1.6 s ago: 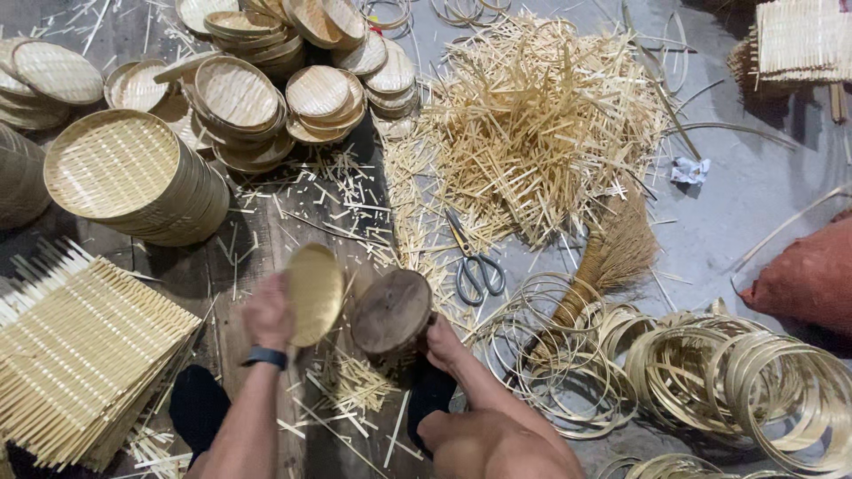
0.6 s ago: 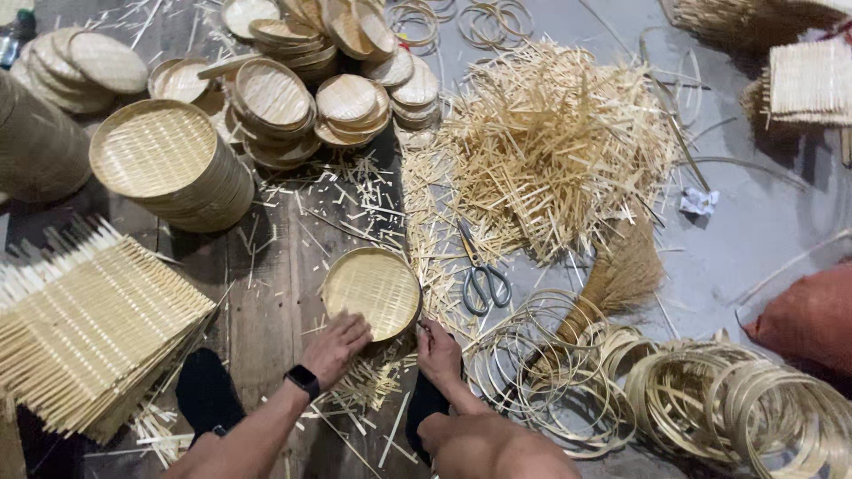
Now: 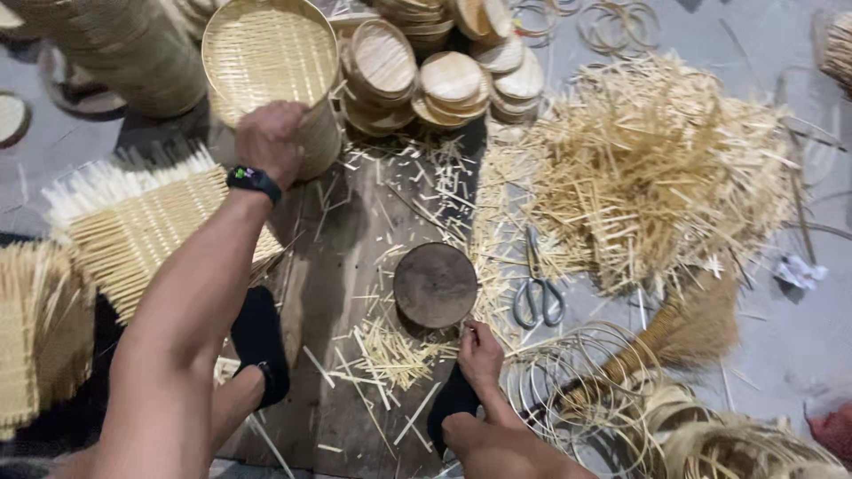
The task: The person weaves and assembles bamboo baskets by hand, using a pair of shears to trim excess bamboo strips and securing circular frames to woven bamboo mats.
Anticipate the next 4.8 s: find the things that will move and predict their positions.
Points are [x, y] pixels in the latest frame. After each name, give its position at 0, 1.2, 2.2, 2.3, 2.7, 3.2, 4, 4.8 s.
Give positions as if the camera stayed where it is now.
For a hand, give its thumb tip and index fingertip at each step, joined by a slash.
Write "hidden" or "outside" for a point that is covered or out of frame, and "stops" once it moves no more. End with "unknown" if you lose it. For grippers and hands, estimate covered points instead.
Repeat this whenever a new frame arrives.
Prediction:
round woven bamboo tray: [270, 56] [239, 82] [227, 89] stops
woven bamboo mat (tray base): [153, 226] [153, 226] [153, 226] [153, 226] [136, 241] [97, 232] [165, 263] [386, 297]
left hand: [295, 129]/[307, 115] [260, 143]/[273, 118] [245, 176]/[232, 140] [228, 227]/[213, 200] [189, 290]/[175, 276] [143, 256]/[133, 270] [212, 328]/[197, 306] [360, 359]/[373, 336]
right hand: [466, 329]/[467, 324] [459, 330]/[460, 323] [459, 324]/[461, 316] [459, 317]/[462, 307] [426, 333]/[423, 324] [433, 334]/[428, 327] [435, 338]/[432, 334] [456, 312]/[450, 316]

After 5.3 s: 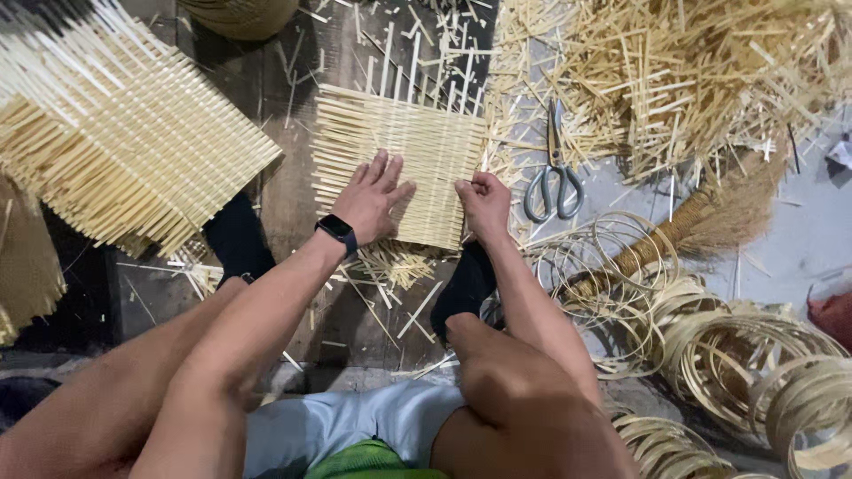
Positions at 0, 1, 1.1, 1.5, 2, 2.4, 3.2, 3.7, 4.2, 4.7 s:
woven bamboo mat (tray base): [402, 166] [412, 162] [414, 164] [428, 180] stops
thin bamboo hoop: hidden [620, 268] [633, 259] [568, 263] [530, 314] [487, 165] [459, 221] [445, 156] [427, 176] [417, 182]
left hand: [393, 230]/[412, 177] [399, 236]/[421, 190] [405, 232]/[423, 186] [555, 224]/[562, 203] [476, 148]/[478, 223] [395, 106]/[418, 120] [422, 142]/[427, 171] [366, 125]/[389, 134] [367, 148]/[366, 149] [367, 176]/[361, 169]
right hand: [459, 184]/[466, 179] [619, 254]/[628, 254] [627, 249]/[638, 247] [593, 219]/[607, 197] [505, 230]/[502, 216] [598, 151]/[553, 153] [522, 153]/[505, 182] [526, 169]/[502, 160] [486, 182]/[491, 166] [469, 187]/[476, 177]

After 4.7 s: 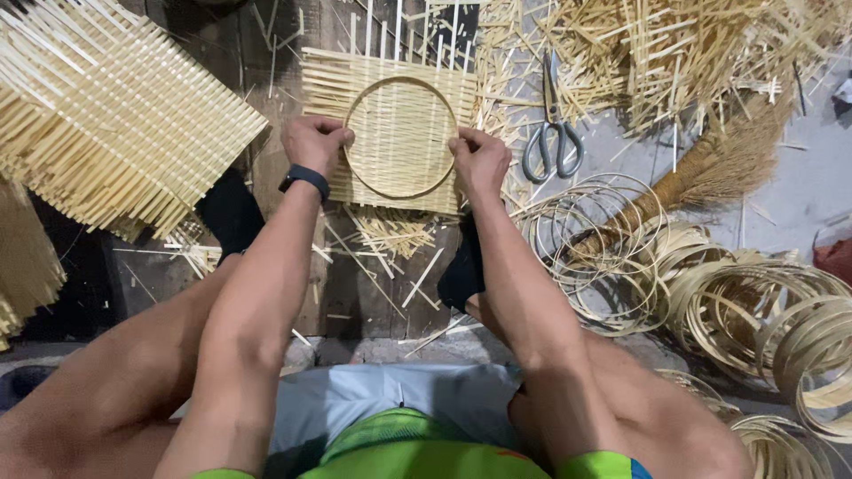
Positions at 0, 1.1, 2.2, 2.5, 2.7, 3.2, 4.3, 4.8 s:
woven bamboo mat (tray base): [395, 133] [395, 133] [483, 104] [474, 106] [460, 118] [481, 84] [464, 96] [445, 105]
thin bamboo hoop: [401, 137] [408, 134] [435, 131] [433, 134] [426, 138] hidden hidden hidden
metal shears: [552, 125] [552, 125] [552, 125] [552, 125] [552, 125] [552, 125] [551, 138] [512, 171]
left hand: [348, 133]/[341, 127] [351, 127]/[345, 118] [439, 67]/[440, 64] [431, 69]/[422, 72] [431, 67]/[414, 78] [429, 125]/[432, 113] [439, 155]/[412, 87] [441, 164]/[408, 95]
right hand: [456, 139]/[463, 128] [467, 139]/[472, 133] [435, 103]/[440, 71] [452, 74]/[447, 73] [449, 79]/[450, 94] [647, 141]/[652, 141] [525, 175]/[533, 170] [496, 193]/[513, 198]

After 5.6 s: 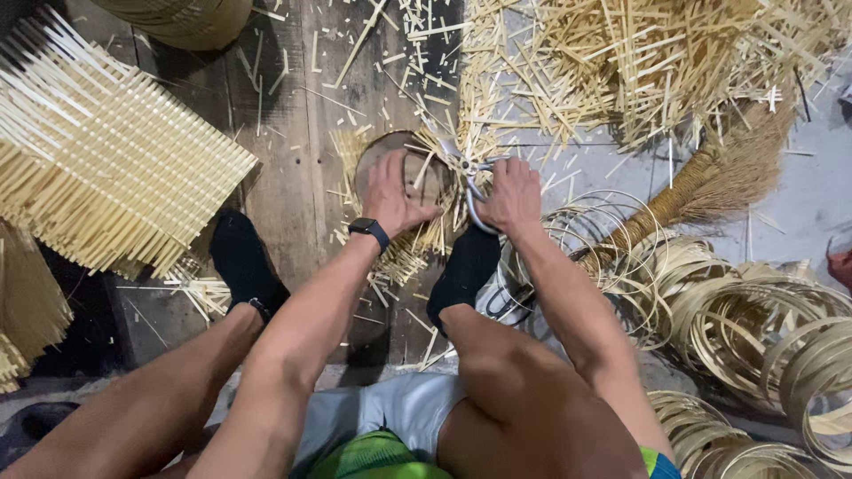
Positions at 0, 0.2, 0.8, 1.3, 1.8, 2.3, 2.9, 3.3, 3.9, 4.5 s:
round wooden mold: [406, 176] [401, 173] [412, 174] [411, 185] [408, 186] [409, 198] [402, 189] [399, 184] [405, 185] [418, 188]
woven bamboo mat (tray base): [419, 153] [414, 147] [410, 134] [408, 139] [402, 138] [411, 146] hidden hidden hidden hidden
metal shears: [469, 173] [484, 178] [475, 165] [485, 174] [492, 171] [487, 179] [488, 179] [491, 176] [554, 152] [566, 149]
left hand: [436, 210]/[402, 149] [420, 217]/[409, 152] [433, 211]/[413, 149] [414, 228]/[437, 170] [418, 229]/[423, 165] [404, 231]/[435, 179] [432, 218]/[399, 160] [421, 224]/[407, 156] [419, 205]/[410, 147] [412, 138]/[400, 134]
right hand: [480, 191]/[501, 174] [497, 191]/[513, 178] [482, 184]/[509, 162] [505, 184]/[516, 166] [505, 187]/[521, 173] [498, 192]/[513, 176] [492, 194]/[515, 171] [499, 186]/[516, 176] [534, 154]/[547, 167] [460, 179]/[463, 173]

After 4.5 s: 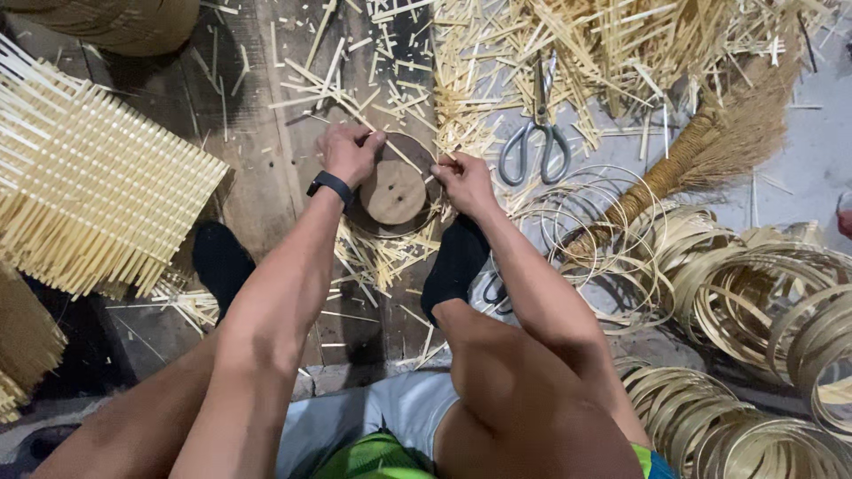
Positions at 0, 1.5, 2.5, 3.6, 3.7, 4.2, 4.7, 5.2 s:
round wooden mold: [391, 186] [379, 179] [388, 161] [382, 163] [382, 164] [383, 173] [390, 172] [389, 155]
metal shears: [539, 126] [539, 126] [533, 129] [506, 104] stops
left hand: [378, 135]/[367, 132] [355, 215]/[355, 205] [377, 202]/[369, 195] [378, 207]/[384, 204] [376, 208]/[381, 209] [364, 215]/[353, 219] [392, 113]/[380, 107] [359, 106]/[350, 114]
right hand: [432, 172]/[436, 165] [431, 162]/[431, 170] [514, 170]/[522, 156] [438, 154]/[439, 151] [433, 155]/[435, 153] [431, 160]/[438, 157] [427, 140]/[430, 138] [399, 152]/[429, 141]

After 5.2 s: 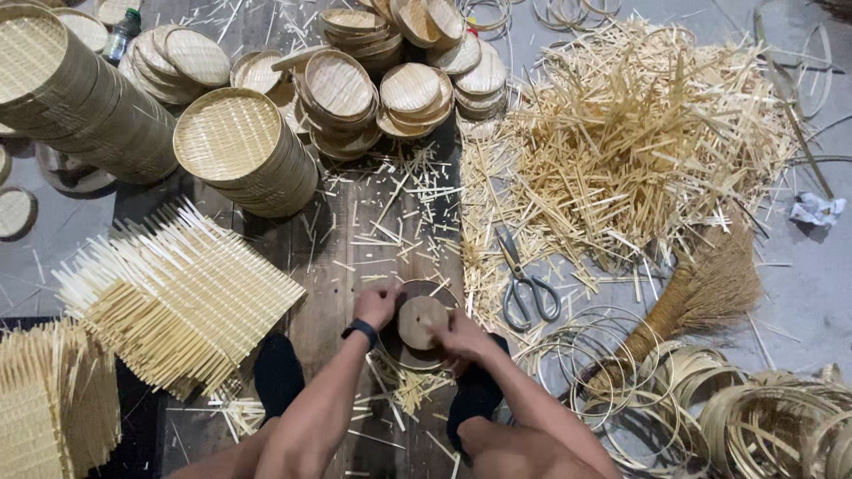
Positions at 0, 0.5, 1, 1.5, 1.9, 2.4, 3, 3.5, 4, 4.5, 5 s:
round wooden mold: [421, 323] [437, 295] [446, 296] [432, 294] hidden hidden hidden [393, 293] [393, 293] [393, 293] hidden
woven bamboo mat (tray base): hidden [424, 281] [431, 280] [363, 269] [419, 285] [419, 289] [416, 272] [208, 146] [214, 137] [215, 127] hidden
woven bamboo mat: [186, 295] [186, 295] [186, 295] [186, 295] [186, 295] [186, 295] [186, 295] [186, 295] [186, 295] [148, 277] [370, 301]
left hand: [400, 286]/[393, 291] [416, 290]/[416, 276] [414, 275]/[415, 271] [309, 263]/[322, 274] [369, 274]/[371, 284] [380, 339]/[401, 321] [394, 324]/[411, 309] [212, 173]/[223, 161] [223, 174]/[219, 151] [239, 308]/[229, 297] [397, 351]/[399, 337]
right hand: [430, 320]/[454, 313] [432, 307]/[448, 297] [456, 306]/[458, 296] [453, 310]/[446, 297] [471, 329]/[468, 322] [467, 333]/[466, 329] [462, 329]/[461, 327] [460, 327]/[457, 322] [460, 324]/[456, 321] [458, 318]/[455, 315] [463, 307]/[456, 311]

